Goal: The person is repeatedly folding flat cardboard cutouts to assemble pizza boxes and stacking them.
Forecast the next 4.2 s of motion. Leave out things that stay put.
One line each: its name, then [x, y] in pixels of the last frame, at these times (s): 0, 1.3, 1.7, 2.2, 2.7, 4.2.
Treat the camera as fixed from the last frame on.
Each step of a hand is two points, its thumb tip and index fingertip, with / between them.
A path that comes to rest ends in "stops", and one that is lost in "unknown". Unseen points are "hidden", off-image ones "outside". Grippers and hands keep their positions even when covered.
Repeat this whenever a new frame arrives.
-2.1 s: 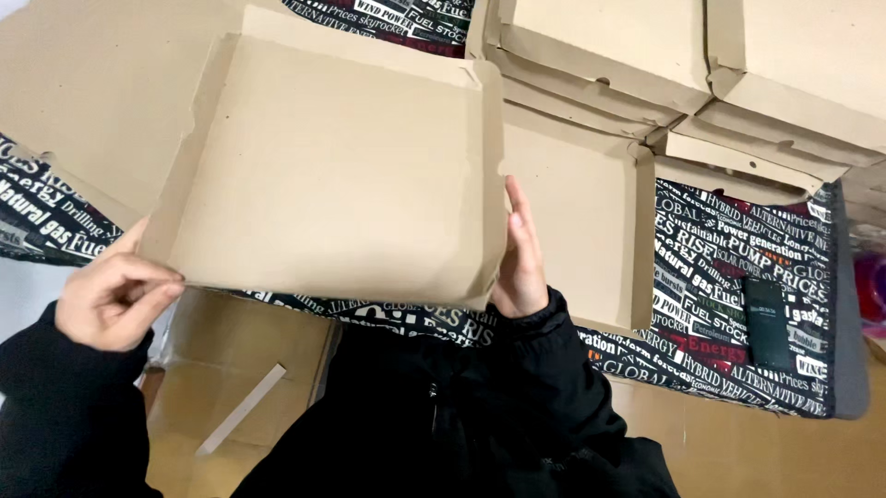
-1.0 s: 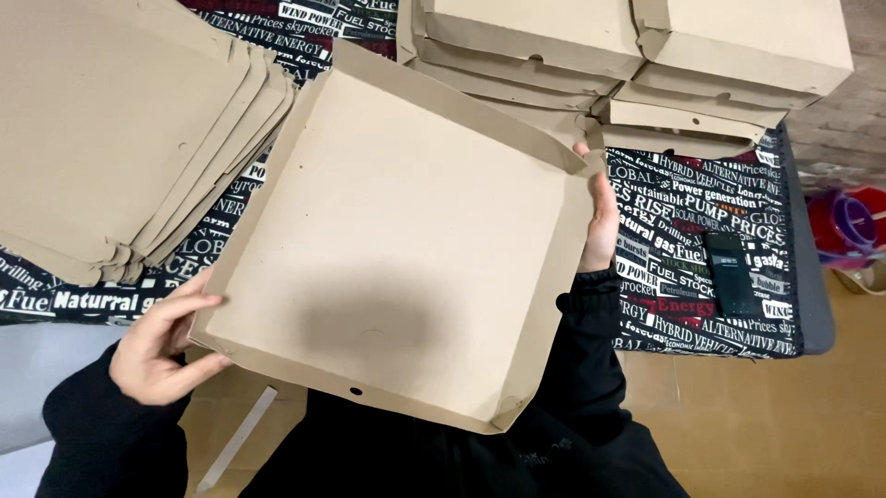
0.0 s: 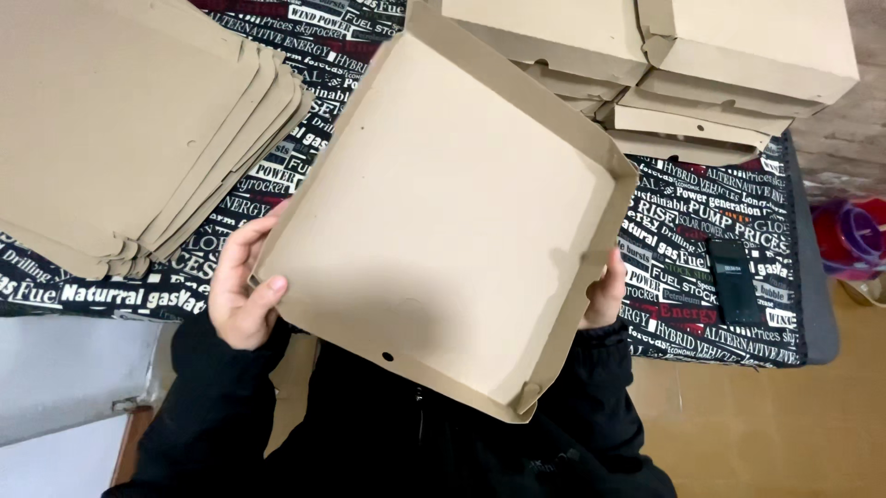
brown cardboard pizza box lid: [443, 214] [559, 196] [513, 221] [518, 211] [517, 210] [463, 245]
brown cardboard pizza box base: [557, 132] [557, 132] hidden hidden hidden [463, 121]
left hand: [281, 277]/[269, 219] [429, 285]/[428, 271] [414, 276]/[395, 219] [434, 322]/[421, 222] [439, 116]/[420, 104] [372, 145]/[381, 133]
right hand: [620, 239]/[575, 220] [520, 318]/[544, 280] [473, 319]/[451, 292] [472, 309]/[462, 269] [602, 275]/[620, 265] [591, 304]/[590, 282]

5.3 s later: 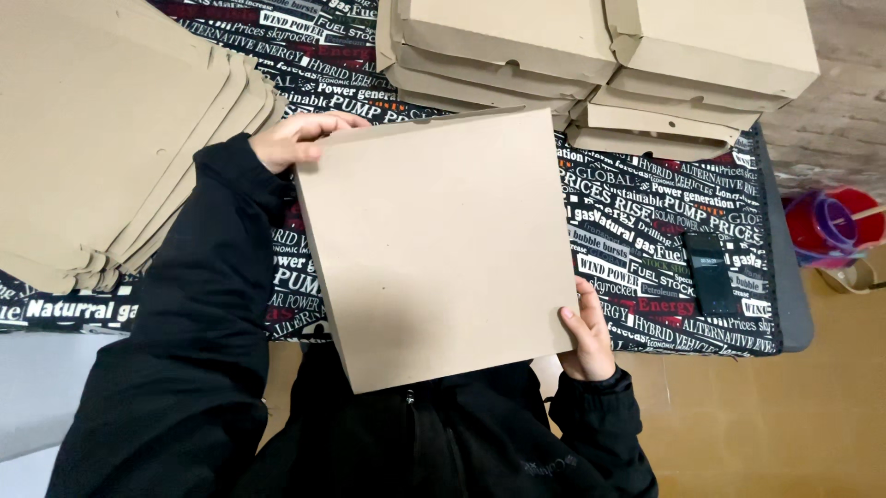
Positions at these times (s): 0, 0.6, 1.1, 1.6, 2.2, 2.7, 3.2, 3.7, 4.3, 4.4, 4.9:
brown cardboard pizza box lid: [440, 249] [442, 254] [443, 260] [477, 144] [522, 25] [544, 13] outside outside stops
brown cardboard pizza box base: [429, 123] [407, 127] hidden hidden hidden hidden hidden hidden hidden hidden hidden
brown cardboard pizza box base: [90, 131] [90, 131] [90, 131] [90, 131] [90, 131] [90, 131] [90, 131] [15, 114] [33, 124] [20, 120] [69, 134]
left hand: [319, 157]/[355, 147] [345, 139]/[350, 130] [298, 119]/[327, 128] [355, 284]/[322, 152] [421, 15]/outside unknown
right hand: [566, 306]/[570, 277] [562, 320]/[561, 302] [563, 319]/[562, 290] [623, 240]/[623, 208] [629, 74]/[635, 57] [617, 41]/[638, 40] [607, 31]/[617, 16] [520, 217]/[517, 183] [506, 259]/[504, 236] stops

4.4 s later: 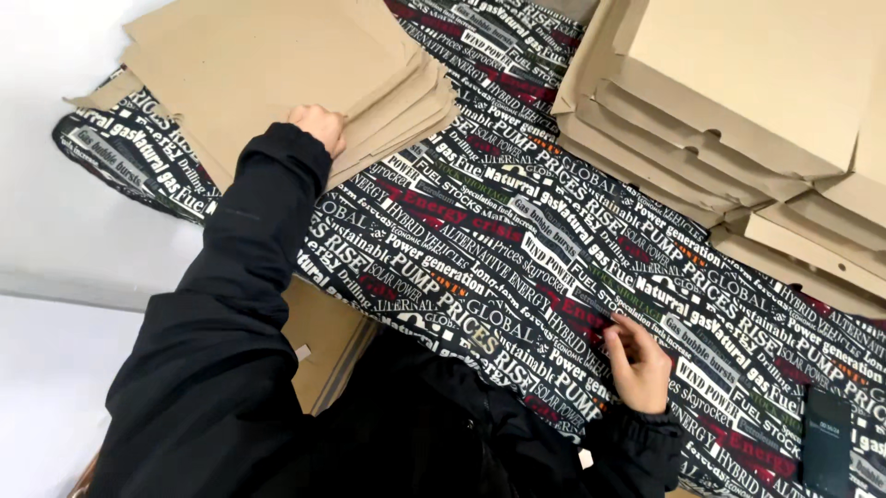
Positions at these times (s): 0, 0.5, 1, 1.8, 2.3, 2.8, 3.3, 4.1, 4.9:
brown cardboard pizza box base: [263, 69] [303, 95] [533, 275] [602, 324] [619, 318] [622, 314] [604, 303] [590, 276] [587, 253]
left hand: [337, 137]/[332, 135] [349, 202]/[359, 190] [473, 381]/[483, 370] [468, 292]/[475, 280] [475, 280]/[478, 282] [485, 289]/[489, 291] [493, 278]/[520, 248] [466, 332]/[467, 331] [472, 310]/[478, 290]
right hand: [611, 335]/[615, 314] [613, 337]/[619, 317] [585, 417]/[621, 371] [583, 482]/[613, 478] [601, 473]/[610, 469] [592, 467]/[603, 466] [537, 429]/[553, 379] [517, 357]/[526, 358] [627, 405]/[632, 380]

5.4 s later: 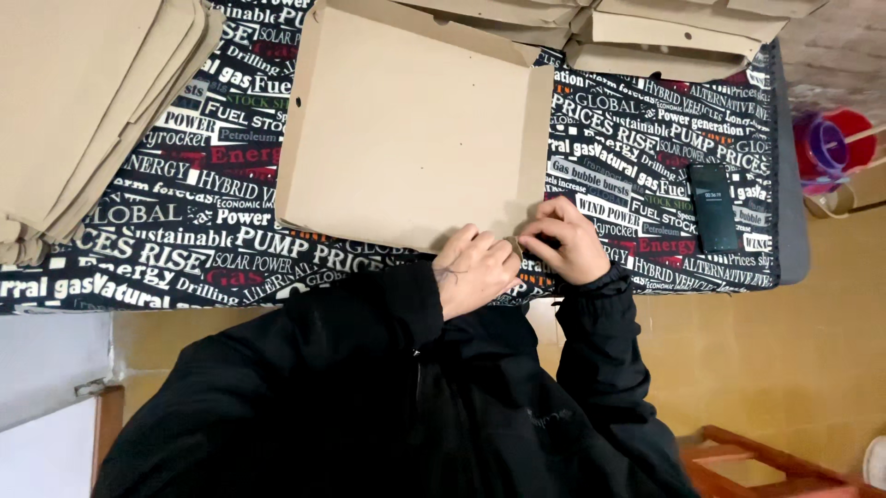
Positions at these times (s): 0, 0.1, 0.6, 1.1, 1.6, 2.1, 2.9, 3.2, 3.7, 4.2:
brown cardboard pizza box base: [415, 131] [416, 130] [411, 129] [404, 123] [400, 117] [413, 156] [280, 201] stops
brown cardboard pizza box lid: [62, 90] [62, 90] [62, 90] [62, 90] [62, 90] outside outside [57, 255] [86, 172] outside
left hand: [518, 280]/[505, 261] [521, 278]/[507, 267] [514, 252]/[502, 257] [521, 238]/[511, 237] [537, 253]/[525, 227] [73, 177]/[27, 178] outside outside [32, 268]/outside [135, 322]/[124, 320]
right hand: [519, 237]/[521, 231] [518, 237]/[519, 233] [525, 224]/[515, 230] [532, 217]/[517, 211] [537, 209]/[530, 199] [523, 269]/[540, 220] [422, 246]/[426, 205] [319, 251]/[280, 199] [239, 251]/[232, 225] [214, 219]/[230, 201]

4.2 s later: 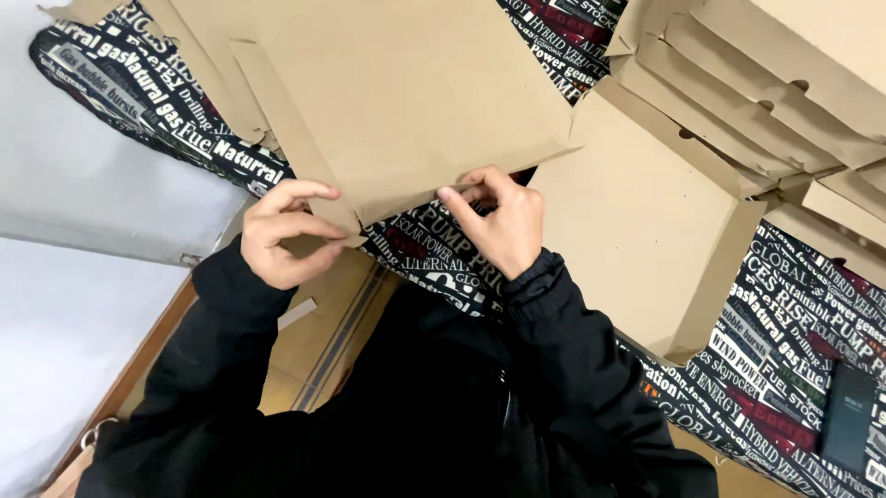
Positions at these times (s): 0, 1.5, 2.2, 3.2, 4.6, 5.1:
brown cardboard pizza box lid: [401, 97] [381, 85] [401, 91] [397, 79] [412, 82] [408, 81]
left hand: [345, 239]/[340, 234] [465, 240]/[454, 206] [265, 201]/[269, 153] [371, 198]/[357, 211] [386, 188]/[370, 199] [384, 187]/[370, 192]
right hand: [444, 195]/[460, 187] [479, 192]/[511, 147] [589, 118]/[569, 100] [435, 146]/[522, 112] [432, 154]/[457, 143] [435, 156]/[452, 146]

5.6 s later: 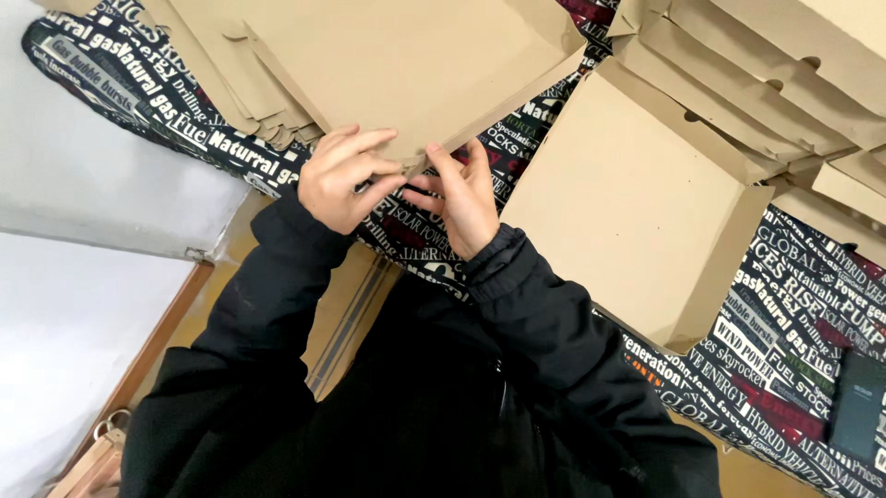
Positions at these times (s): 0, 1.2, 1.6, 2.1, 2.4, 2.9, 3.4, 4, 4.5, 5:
brown cardboard pizza box lid: [408, 62] [417, 71] [422, 65] [441, 58] [438, 63] [445, 65] [674, 142] outside outside [752, 255]
left hand: [407, 175]/[399, 168] [265, 86]/[265, 79] [292, 113]/[278, 94] [306, 117]/[297, 116] [312, 119]/[309, 117] [338, 145]/[331, 128] [432, 171]/[445, 178] [630, 301]/[639, 242] [515, 250]/[516, 247] [537, 267]/[539, 266]
right hand: [431, 145]/[451, 133] [529, 147]/[523, 156] [538, 145]/[521, 149] [605, 98]/[584, 90] [596, 96]/[568, 91] [589, 102]/[578, 108] outside outside outside [587, 307]/[633, 279]

